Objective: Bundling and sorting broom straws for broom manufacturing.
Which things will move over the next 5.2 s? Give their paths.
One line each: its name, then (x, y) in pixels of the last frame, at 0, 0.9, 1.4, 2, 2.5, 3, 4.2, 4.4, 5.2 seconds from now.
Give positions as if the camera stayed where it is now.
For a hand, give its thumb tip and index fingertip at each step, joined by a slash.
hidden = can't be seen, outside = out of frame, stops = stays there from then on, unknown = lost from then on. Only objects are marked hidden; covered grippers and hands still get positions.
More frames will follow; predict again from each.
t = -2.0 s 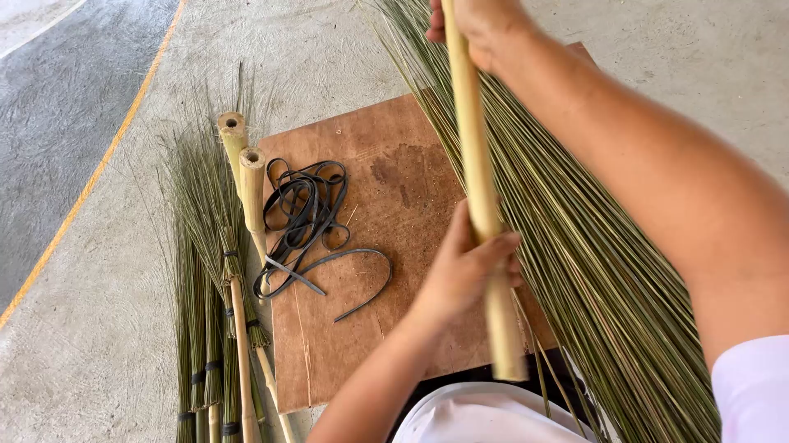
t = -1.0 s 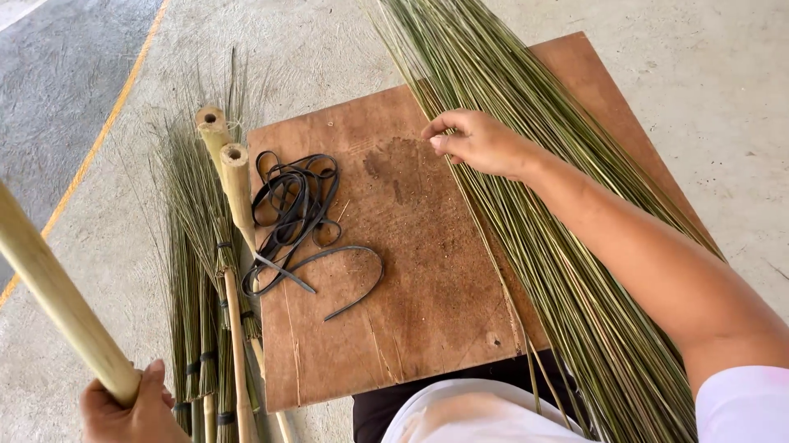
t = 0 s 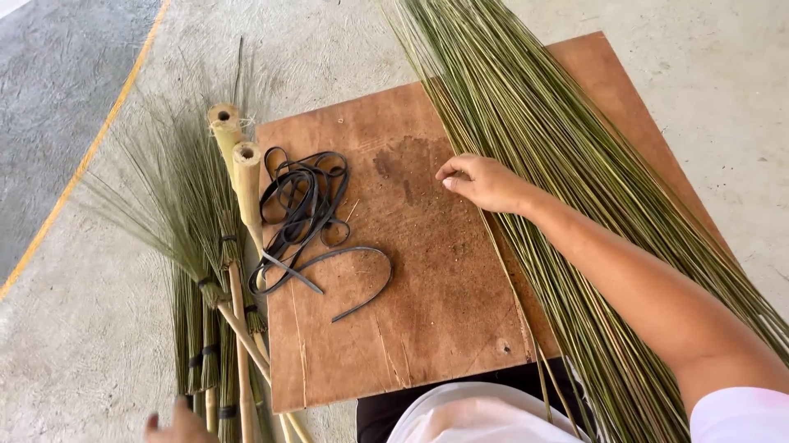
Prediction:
small bundle of green straws: hidden hidden hidden hidden hidden (455, 200) (394, 70) (415, 92) (389, 98)
right hand: (444, 183)/(441, 180) (464, 155)/(467, 156) (467, 179)/(490, 179) (473, 167)/(487, 173) (468, 170)/(479, 179) (471, 131)/(467, 160) (407, 192)/(406, 134) (414, 186)/(418, 179) (401, 205)/(396, 193)

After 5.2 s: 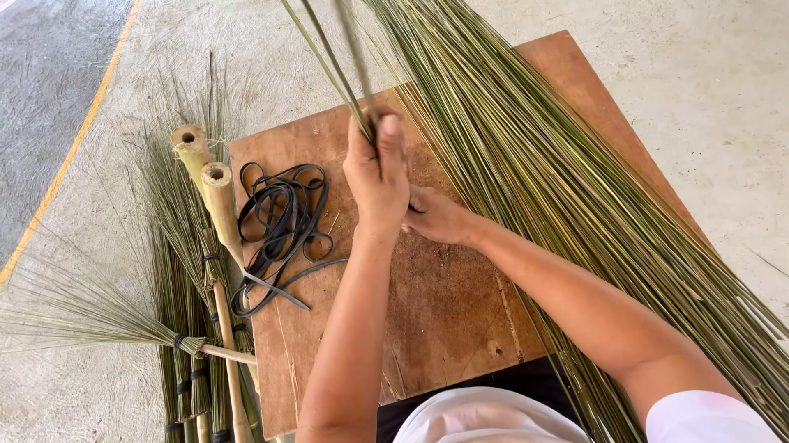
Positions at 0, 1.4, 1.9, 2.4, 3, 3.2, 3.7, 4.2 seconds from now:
small bundle of green straws: (365, 111) (330, 109) (365, 112) (429, 146) (387, 133) (372, 113) (349, 101) (349, 102)
left hand: (406, 127)/(398, 117) (351, 124)/(361, 132) (393, 135)/(411, 153) (452, 150)/(470, 149) (402, 113)/(427, 113) (373, 90)/(401, 93) (351, 70)/(380, 73) (355, 76)/(380, 82)
right hand: (384, 216)/(380, 204) (450, 155)/(465, 166) (440, 90)/(427, 101) (427, 37)/(417, 54) (415, 256)/(432, 246) (409, 270)/(434, 259) (409, 253)/(427, 252) (427, 256)/(433, 257)

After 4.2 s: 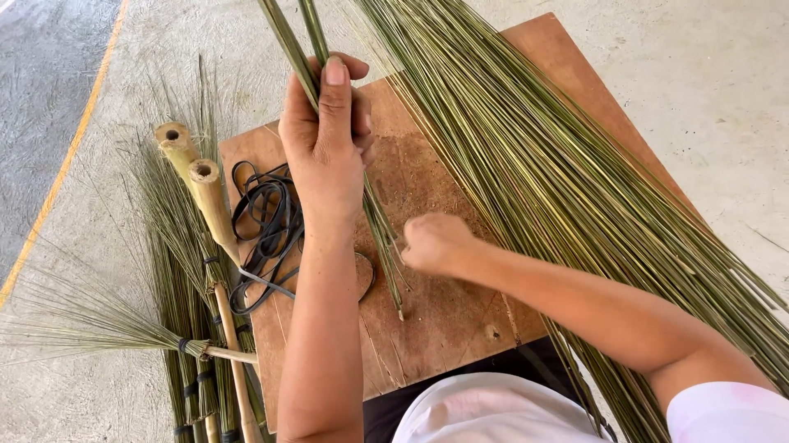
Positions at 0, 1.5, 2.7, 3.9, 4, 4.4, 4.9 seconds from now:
small bundle of green straws: (328, 98) (356, 91) (330, 112) (384, 156) (362, 142) (308, 51) (355, 99)
left hand: (331, 73)/(358, 77) (368, 70)/(381, 75) (353, 134)/(361, 134) (405, 153)/(416, 138) (379, 120)/(399, 117) outside/(278, 6) (378, 83)/(386, 66)
right hand: (421, 251)/(427, 252) (386, 8)/(374, 22) (446, 172)/(471, 179) (376, 87)/(387, 92) (380, 81)/(387, 91) (425, 90)/(384, 125) (407, 151)/(402, 136)

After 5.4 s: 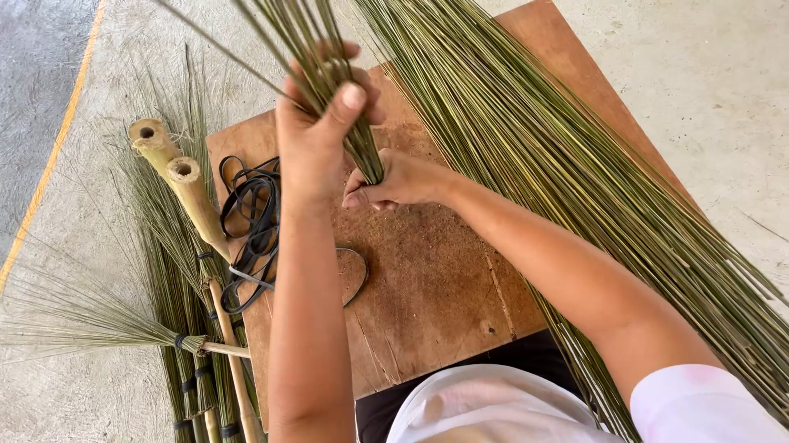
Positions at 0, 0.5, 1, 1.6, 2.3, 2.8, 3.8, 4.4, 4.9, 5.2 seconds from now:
small bundle of green straws: (328, 92) (310, 75) (332, 94) (317, 112) (298, 114) (350, 146) (405, 154) (355, 165) (395, 164) (362, 162)
left hand: (362, 86)/(368, 73) (349, 61)/(356, 69) (356, 95)/(378, 108) (350, 126)/(367, 132) (333, 122)/(349, 154) (381, 160)/(392, 176) (437, 174)/(457, 172) (376, 160)/(385, 176) (413, 169)/(427, 171) (384, 163)/(394, 169)
right hand: (347, 204)/(355, 205) (332, 171)/(333, 167) (341, 193)/(354, 193) (348, 191)/(365, 195) (401, 221)/(388, 172) (470, 167)/(474, 176) (428, 132)/(446, 133) (449, 186)/(473, 187) (404, 131)/(416, 141) (421, 189)/(435, 195)

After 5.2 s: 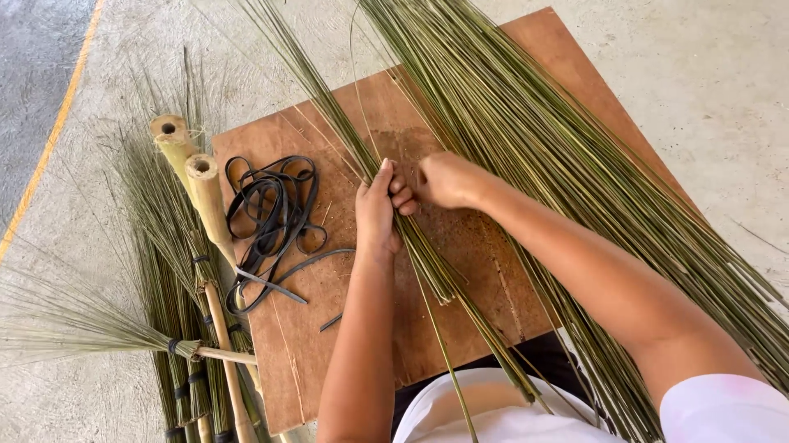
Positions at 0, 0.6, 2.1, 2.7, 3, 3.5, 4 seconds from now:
small bundle of green straws: (365, 160) (366, 159) (319, 46) (350, 82) (324, 92) (315, 103) (309, 118)
left hand: (387, 162)/(396, 169) (389, 163)/(395, 171) (342, 22)/outside (392, 83)/(389, 82) (383, 105)/(375, 109) (370, 118)/(377, 132) (358, 142)/(373, 166)
right hand: (422, 189)/(435, 196) (433, 195)/(448, 197) (426, 159)/(436, 127) (361, 182)/(367, 174) (350, 215)/(357, 214) (358, 203)/(362, 197) (449, 157)/(462, 161)

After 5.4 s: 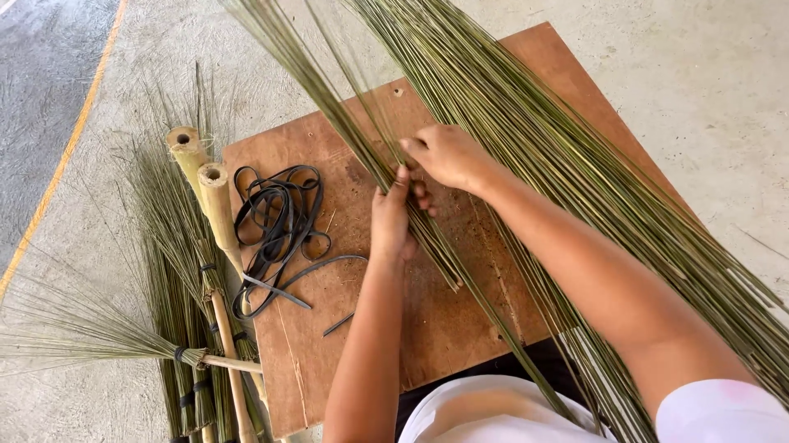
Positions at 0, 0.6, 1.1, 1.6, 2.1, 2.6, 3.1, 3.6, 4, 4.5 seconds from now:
small bundle of green straws: (367, 154) (288, 65) (297, 67) (324, 105) (334, 95) (320, 103) (324, 106) (344, 103) (322, 107) (355, 149)
right hand: (409, 152)/(420, 167) (389, 184)/(370, 159) (318, 160)/(337, 172) (405, 233)/(390, 168) (340, 204)/(349, 199) (345, 198)/(345, 186) (352, 201)/(359, 200) (354, 205)/(353, 190) (425, 208)/(435, 179) (481, 157)/(501, 169)

